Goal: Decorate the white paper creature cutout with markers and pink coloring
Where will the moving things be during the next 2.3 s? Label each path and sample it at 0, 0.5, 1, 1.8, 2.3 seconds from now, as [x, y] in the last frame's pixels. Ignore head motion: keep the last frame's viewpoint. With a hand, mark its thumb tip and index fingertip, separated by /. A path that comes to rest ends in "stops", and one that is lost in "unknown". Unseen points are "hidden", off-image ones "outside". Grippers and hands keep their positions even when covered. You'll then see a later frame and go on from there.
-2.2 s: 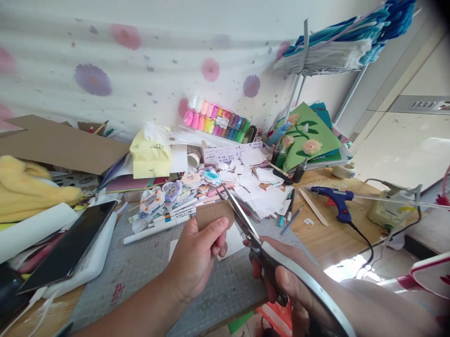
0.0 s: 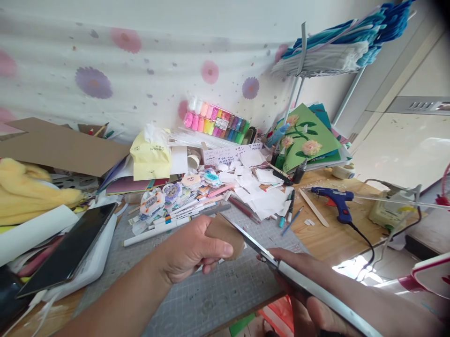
small brown cardboard piece: [226, 236] [226, 240] [229, 225] [235, 241] [230, 225]
large scissors with white and gray handles: [270, 259] [270, 261] [265, 244] [249, 209] [260, 217]
left hand: [233, 252]/[224, 245] [233, 255]/[228, 246] [235, 237]/[228, 227] [244, 255]/[239, 254] [245, 231]/[237, 245]
right hand: [301, 320]/[261, 261] [297, 309]/[257, 265] [273, 272]/[265, 266] [244, 241]/[240, 215] [261, 239]/[251, 229]

